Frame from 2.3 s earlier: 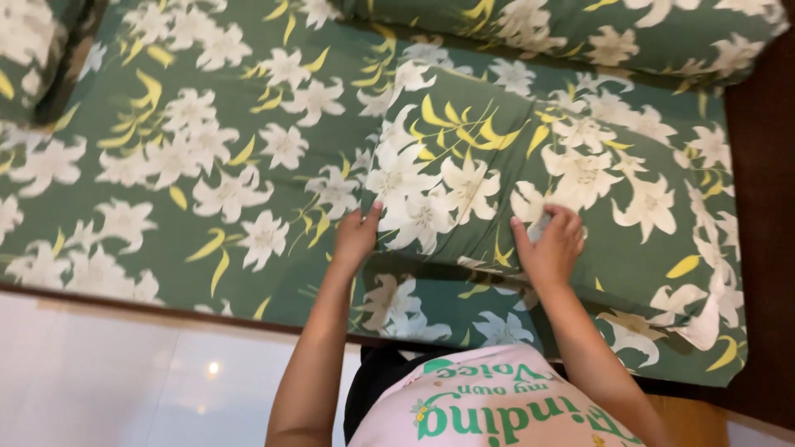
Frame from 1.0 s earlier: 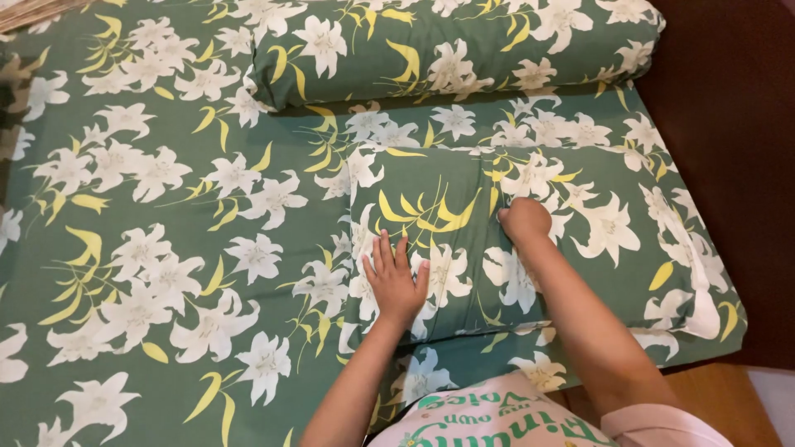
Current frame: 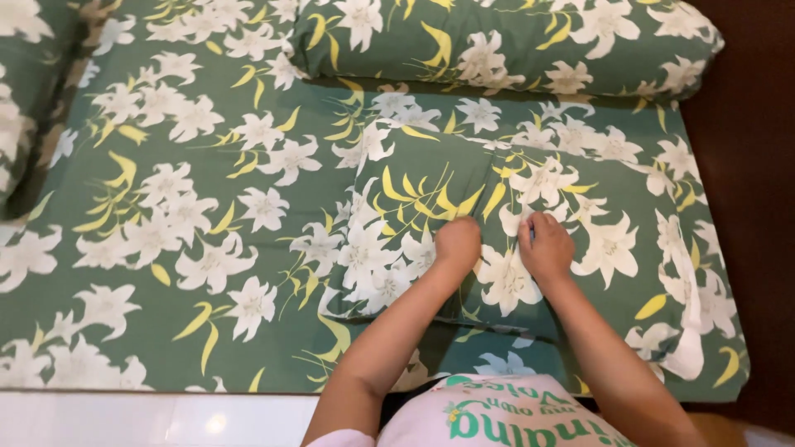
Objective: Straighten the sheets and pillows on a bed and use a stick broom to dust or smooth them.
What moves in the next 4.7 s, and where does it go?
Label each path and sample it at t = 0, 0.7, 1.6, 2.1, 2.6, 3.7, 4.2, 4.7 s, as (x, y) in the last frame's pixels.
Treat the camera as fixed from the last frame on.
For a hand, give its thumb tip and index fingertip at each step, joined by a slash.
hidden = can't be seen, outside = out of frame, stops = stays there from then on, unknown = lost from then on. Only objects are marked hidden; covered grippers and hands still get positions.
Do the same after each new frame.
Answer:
green floral rectangular pillow: (512, 238) (508, 226) (504, 230) (508, 233) (505, 222) (515, 240) (513, 239) (524, 236)
left hand: (467, 234)/(466, 232) (456, 294)/(447, 289) (474, 298)/(470, 302) (449, 289)/(449, 299) (436, 252)/(428, 243) (474, 209)/(450, 176) (476, 203)/(456, 171) (490, 165)/(470, 141)
right hand: (522, 223)/(529, 226) (513, 215)/(525, 219) (508, 212)/(516, 214) (492, 258)/(483, 246) (500, 248)/(491, 238) (519, 197)/(515, 193) (516, 185)/(515, 183) (540, 236)/(537, 233)

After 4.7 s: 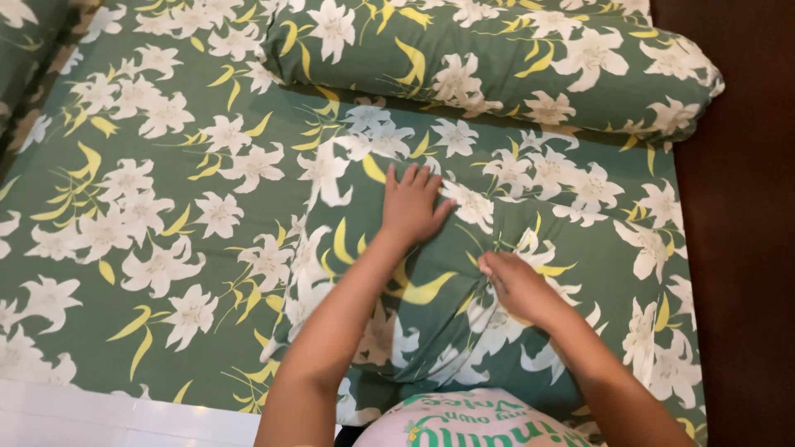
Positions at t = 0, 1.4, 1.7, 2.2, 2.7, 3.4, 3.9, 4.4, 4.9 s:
green floral rectangular pillow: (478, 273) (449, 294) (457, 284) (471, 282) (455, 282) (452, 304) (438, 300) (440, 310) (439, 309)
left hand: (453, 199)/(438, 173) (432, 285)/(432, 242) (418, 304)/(423, 267) (431, 302)/(436, 265) (447, 298)/(449, 261) (414, 311)/(406, 266) (425, 322)/(417, 281) (429, 318)/(417, 275) (456, 300)/(441, 259)
right hand: (493, 274)/(490, 271) (538, 292)/(538, 296) (486, 335)/(508, 336) (513, 341)/(528, 346) (574, 358)/(578, 366) (646, 405)/(637, 421) (622, 350)/(622, 376) (600, 296)/(611, 313) (576, 273)/(594, 258)

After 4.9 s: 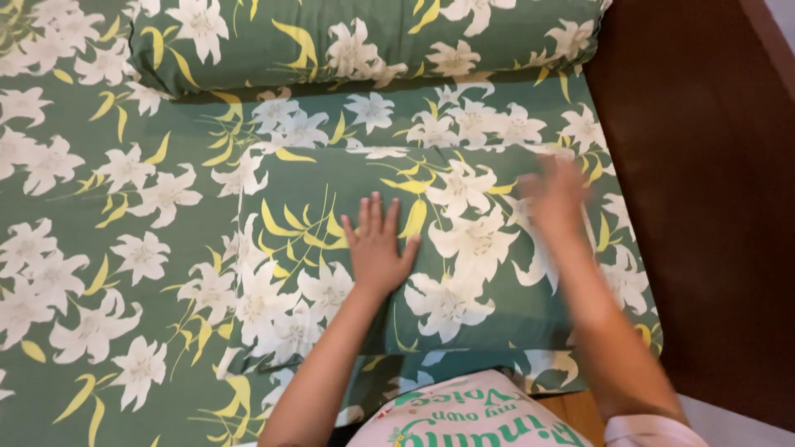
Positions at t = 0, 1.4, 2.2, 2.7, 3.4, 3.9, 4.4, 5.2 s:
green floral rectangular pillow: (404, 251) (395, 240) (407, 123) (396, 227) (391, 225) (385, 235) (396, 238) (400, 248)
left hand: (416, 236)/(392, 199) (369, 138)/(347, 151) (308, 96)/(295, 120) (339, 233)/(323, 241) (349, 235)/(330, 204) (405, 249)/(389, 215) (468, 240)/(451, 209) (478, 248)/(464, 206)
right hand: (525, 181)/(539, 162) (525, 159)/(534, 181) (689, 125)/(671, 159) (424, 228)/(428, 207) (540, 214)/(566, 214) (505, 201)/(541, 198) (551, 193)/(552, 199) (564, 203)/(556, 212)

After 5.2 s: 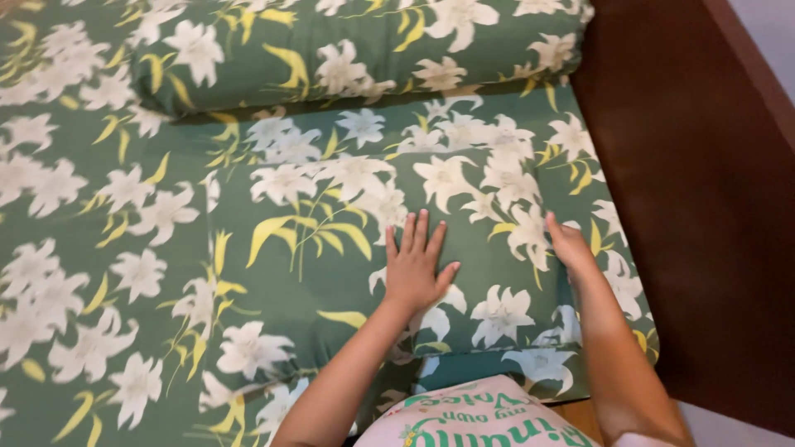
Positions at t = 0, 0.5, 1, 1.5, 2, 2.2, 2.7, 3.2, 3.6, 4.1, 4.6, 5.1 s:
green floral rectangular pillow: (383, 263) (382, 264) (381, 250) (377, 228) (383, 227) (369, 233) (353, 253) (383, 248) (368, 182) (214, 169) (145, 246) (127, 268)
left hand: (455, 265)/(440, 222) (461, 272)/(448, 230) (459, 270)/(451, 228) (477, 250)/(469, 210) (428, 270)/(426, 233) (361, 268)/(346, 233) (276, 249)/(245, 225) (205, 243)/(205, 255) (130, 144)/(151, 155) (138, 205)/(131, 187) (188, 370)/(155, 345) (210, 374)/(177, 344)
right hand: (552, 215)/(546, 224) (525, 159)/(530, 169) (542, 171)/(548, 184) (537, 263)/(534, 268) (543, 276)/(550, 281) (511, 256)/(533, 244) (459, 229)/(482, 205) (521, 213)/(519, 233) (552, 203)/(539, 201) (345, 273)/(356, 256) (289, 340)/(294, 306) (254, 357)/(216, 326)

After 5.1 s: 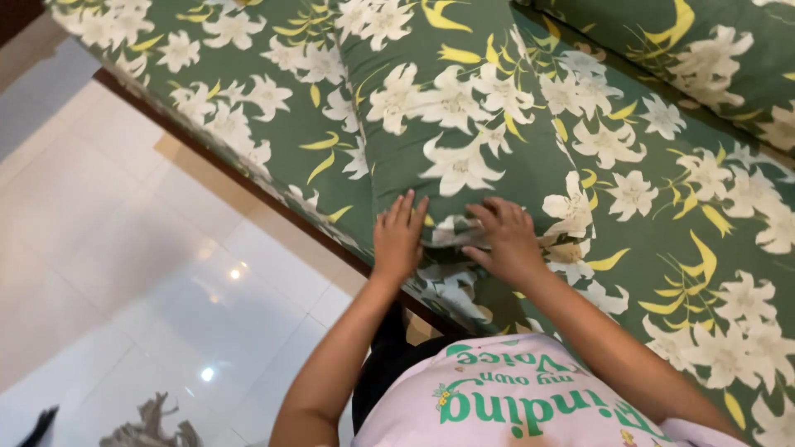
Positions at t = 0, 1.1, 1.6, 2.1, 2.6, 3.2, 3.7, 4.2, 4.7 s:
green floral rectangular pillow: (453, 118) (451, 120) (454, 120) (450, 136) (455, 132) (448, 138) (448, 143) (450, 143) (449, 153)
left hand: (414, 236)/(425, 197) (420, 214)/(424, 198) (423, 221)/(422, 204) (432, 245)/(429, 218) (416, 233)/(420, 223) (426, 252)/(421, 248) (428, 258)/(418, 243) (429, 263)/(422, 257) (450, 280)/(447, 276)
right hand: (468, 252)/(472, 207) (457, 164)/(428, 136) (442, 153)/(418, 128) (447, 178)/(432, 142) (397, 210)/(390, 191) (420, 219)/(405, 203) (443, 227)/(433, 200) (429, 244)/(420, 221) (498, 281)/(511, 228)

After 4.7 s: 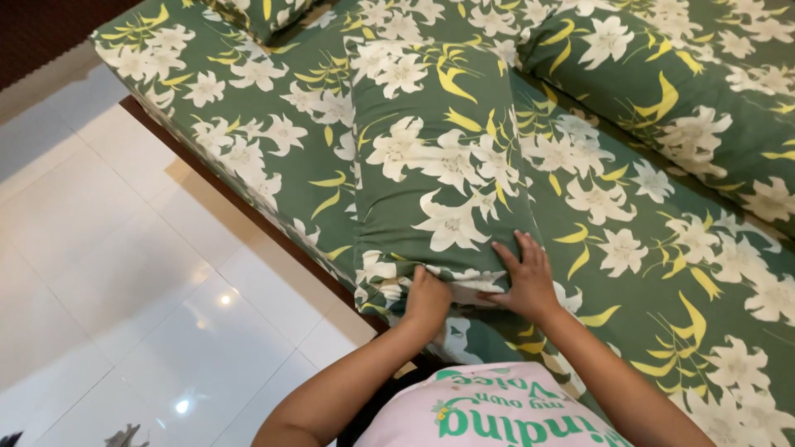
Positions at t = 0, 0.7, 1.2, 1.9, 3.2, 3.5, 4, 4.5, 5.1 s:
green floral rectangular pillow: (441, 171) (423, 162) (433, 164) (425, 166) (424, 174) (432, 179) (434, 175) (433, 180) (440, 169)
left hand: (437, 294)/(433, 290) (441, 277)/(438, 278) (461, 275)/(456, 273) (472, 272)/(449, 259) (497, 293)/(494, 275) (468, 271)/(460, 264) (505, 279)/(510, 271) (496, 273)/(508, 261) (345, 271)/(344, 252)
right hand: (481, 295)/(495, 244) (433, 219)/(421, 188) (458, 253)/(453, 209) (491, 224)/(513, 188) (494, 250)/(483, 210) (523, 252)/(516, 226) (528, 239)/(522, 228) (530, 253)/(527, 236) (515, 276)/(510, 259)

